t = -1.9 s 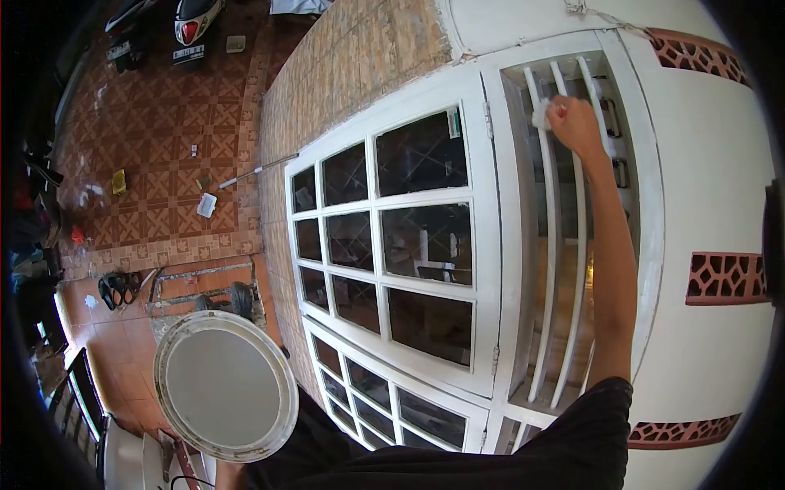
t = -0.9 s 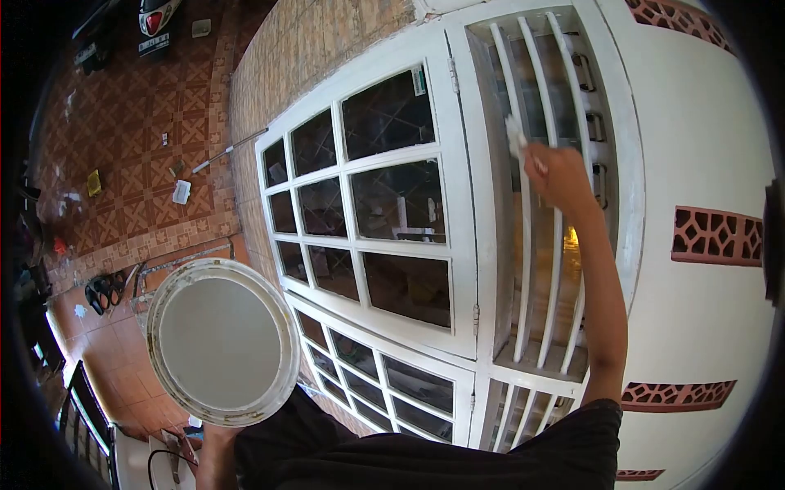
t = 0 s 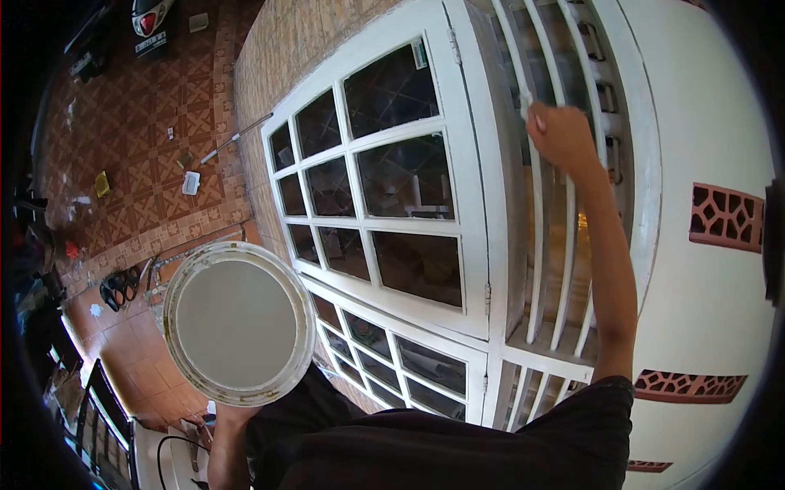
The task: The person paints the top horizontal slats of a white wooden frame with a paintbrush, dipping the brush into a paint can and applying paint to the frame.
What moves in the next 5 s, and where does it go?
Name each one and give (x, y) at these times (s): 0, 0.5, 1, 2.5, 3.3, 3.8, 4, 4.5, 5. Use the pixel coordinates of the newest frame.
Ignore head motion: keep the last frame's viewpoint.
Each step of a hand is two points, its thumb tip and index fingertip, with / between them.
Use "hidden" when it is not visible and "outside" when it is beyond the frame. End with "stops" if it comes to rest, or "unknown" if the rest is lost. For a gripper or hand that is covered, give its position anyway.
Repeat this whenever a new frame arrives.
open paint can: (238, 323) (248, 311) (255, 316) (281, 321) (332, 332) (348, 312) (367, 311) (352, 329) (356, 323)
paint-covered brush with red-tipped handle: (530, 110) (542, 222) (541, 192) (547, 213) (544, 219) (544, 329) (542, 355) (581, 273) (567, 337)
left hand: (279, 378)/(256, 352) (285, 375)/(260, 340) (296, 382)/(255, 331) (332, 381)/(236, 307) (369, 395)/(282, 302) (380, 380)/(300, 285) (391, 378)/(326, 285) (377, 395)/(310, 303) (379, 393)/(303, 293)
right hand: (534, 121)/(538, 122) (539, 239)/(542, 237) (541, 214)/(543, 211) (524, 226)/(543, 222) (518, 246)/(542, 230) (521, 350)/(540, 335) (517, 373)/(538, 362) (548, 303)/(579, 287) (544, 352)/(565, 342)

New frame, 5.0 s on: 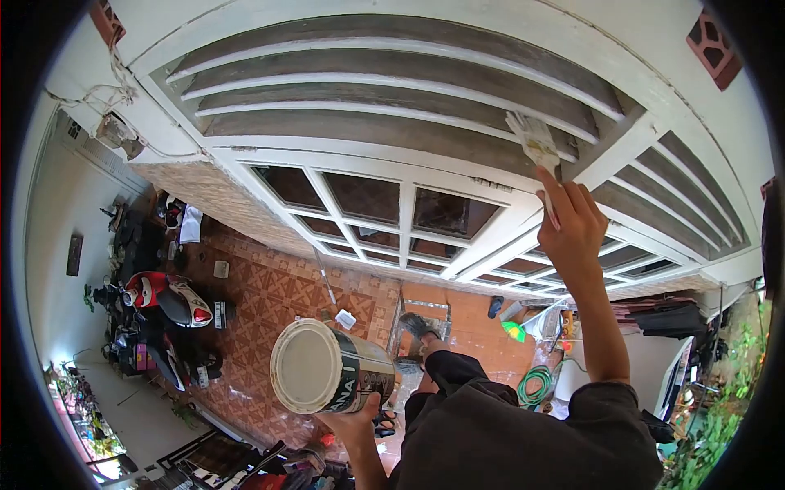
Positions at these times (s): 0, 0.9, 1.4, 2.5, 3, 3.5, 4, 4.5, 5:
open paint can: (329, 369) (317, 378) (326, 361) (331, 347) (326, 350) (331, 341) (347, 337) (340, 340) (322, 357)
paint-covered brush with red-tipped handle: (542, 152) (360, 96) (468, 140) (498, 121) (472, 122) (592, 159) (584, 144) (528, 178) (411, 234)
left hand: (375, 393)/(301, 377) (360, 397)/(299, 388) (372, 384)/(304, 368) (374, 373)/(306, 355) (370, 374)/(301, 357) (376, 364)/(304, 346) (394, 364)/(318, 339) (389, 371)/(316, 346) (372, 382)/(307, 362)
right hand: (544, 195)/(539, 167) (371, 121)/(368, 103) (475, 183)/(475, 158) (523, 158)/(511, 128) (504, 173)/(490, 136) (598, 202)/(597, 168) (593, 202)/(590, 160) (547, 221)/(550, 198) (454, 255)/(437, 260)

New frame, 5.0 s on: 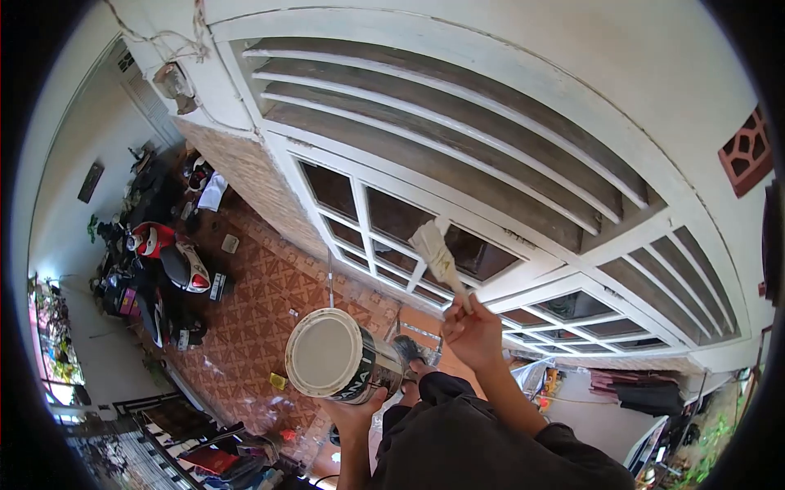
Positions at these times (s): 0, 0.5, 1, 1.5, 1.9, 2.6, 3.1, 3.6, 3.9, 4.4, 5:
open paint can: (341, 356) (316, 373) (307, 381) (318, 370) (322, 357) (304, 377) (312, 365) (297, 387) (295, 411) (294, 415) (297, 401)
paint-covered brush with red-tipped handle: (444, 267) (376, 275) (377, 141) (386, 95) (385, 85) (420, 94) (421, 93) (418, 99) (415, 102) (381, 187) (462, 141)
left hand: (383, 388)/(322, 357) (362, 393)/(310, 376) (352, 398)/(299, 387) (363, 383)/(305, 375) (364, 374)/(309, 366) (342, 393)/(295, 384) (349, 385)/(297, 372) (334, 406)/(287, 391) (334, 429)/(287, 411) (331, 432)/(282, 419) (337, 420)/(282, 403)
right hand: (476, 294)/(461, 295) (397, 311)/(383, 308) (370, 170)/(368, 183) (378, 113)/(364, 125) (374, 101)/(365, 111) (400, 110)/(393, 119) (403, 113)/(401, 119) (401, 116)/(397, 123) (397, 120)/(391, 128) (376, 214)/(372, 219) (436, 157)/(428, 160)

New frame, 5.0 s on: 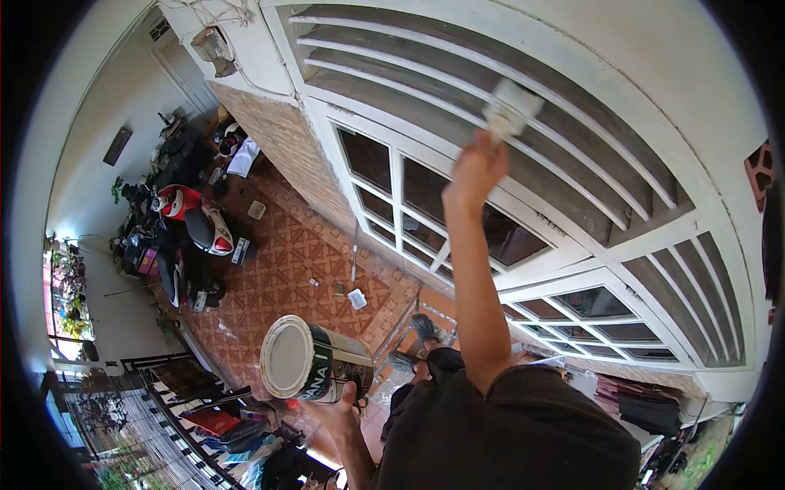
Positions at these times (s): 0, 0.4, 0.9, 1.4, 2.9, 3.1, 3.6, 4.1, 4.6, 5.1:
open paint can: (314, 360) (312, 355) (308, 353) (323, 345) (290, 458) (294, 467) (294, 469) (296, 429) (321, 408) (334, 404)
paint-covered brush with red-tipped handle: (505, 118) (455, 76) (446, 77) (486, 183) (272, 365) (273, 370) (274, 383) (280, 344) (322, 311) (319, 343)
left hand: (353, 383)/(298, 362) (350, 380)/(295, 357) (346, 373)/(292, 357) (370, 370)/(316, 347) (319, 460)/(281, 462) (323, 467)/(284, 471) (323, 465)/(290, 478) (332, 437)/(288, 437) (359, 430)/(295, 408) (370, 429)/(301, 398)
right hand: (479, 129)/(472, 132) (434, 89)/(431, 89) (430, 95)/(426, 98) (480, 211)/(469, 211) (310, 374)/(311, 368) (325, 363)/(326, 363) (297, 383)/(295, 378) (309, 350)/(305, 341) (358, 324)/(350, 316) (354, 353)/(347, 348)

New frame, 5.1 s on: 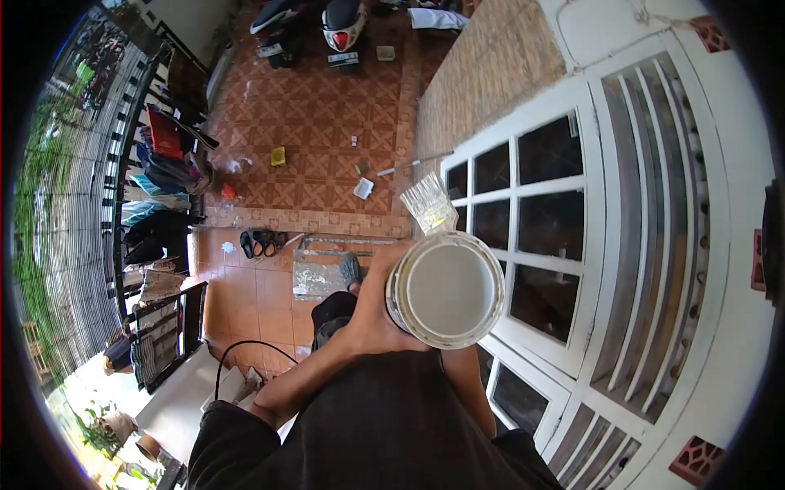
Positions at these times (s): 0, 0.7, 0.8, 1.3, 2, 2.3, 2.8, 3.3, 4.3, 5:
open paint can: (444, 290) (500, 272) (505, 271) (507, 269) (536, 271) (527, 265) (530, 265) (522, 263) (503, 275) (481, 282)
paint-covered brush with red-tipped handle: (435, 214) (471, 199) (474, 199) (484, 197) (505, 204) (491, 196) (491, 195) (530, 216) (621, 274) (558, 282)
left hand: (437, 343)/(414, 249) (487, 339)/(470, 230) (493, 335)/(476, 228) (505, 328)/(486, 233) (518, 331)/(513, 224) (516, 330)/(502, 223) (523, 320)/(506, 223) (520, 309)/(492, 226) (505, 314)/(475, 241) (488, 311)/(449, 246)
right hand: (458, 258)/(450, 245) (495, 253)/(487, 243) (497, 252)/(490, 243) (510, 253)/(505, 246) (519, 258)/(514, 238) (512, 247)/(505, 228) (515, 245)/(505, 226) unknown

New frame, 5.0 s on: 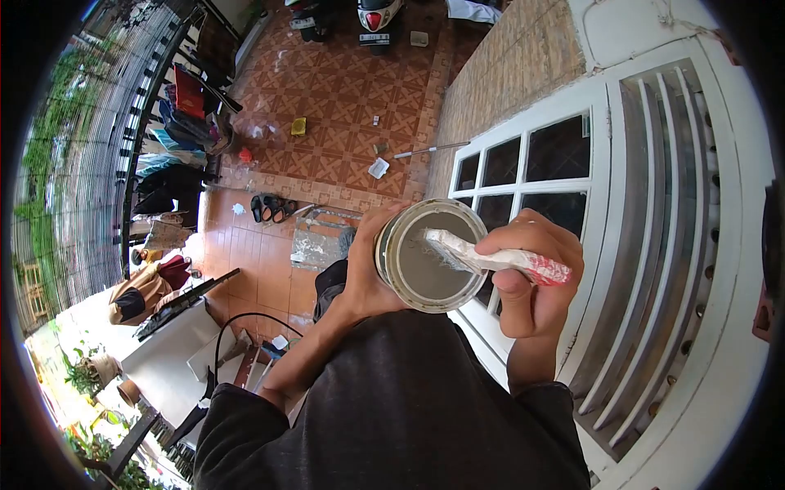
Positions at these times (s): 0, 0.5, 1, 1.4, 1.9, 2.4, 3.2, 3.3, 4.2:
open paint can: (430, 256) (433, 259) (435, 258) (440, 255) (443, 250) (453, 248) (479, 266) (487, 266) (517, 282)
paint-covered brush with red-tipped handle: (488, 257) (476, 262) (468, 255) (510, 250) (515, 244) (517, 242) (558, 287) (562, 294) (580, 322)
left hand: (438, 291)/(397, 211) (440, 294)/(405, 213) (442, 293)/(409, 213) (442, 298)/(409, 211) (442, 298)/(411, 211) (456, 300)/(427, 206) (475, 317)/(465, 220) (483, 319)/(476, 222) (507, 330)/(513, 244)
right hand: (478, 272)/(492, 246) (453, 277)/(478, 255) (447, 267)/(473, 252) (556, 251)/(533, 239) (602, 226)/(562, 226) (593, 235)/(558, 231) (618, 296)/(592, 289) (620, 302)/(598, 297) (621, 336)/(606, 332)

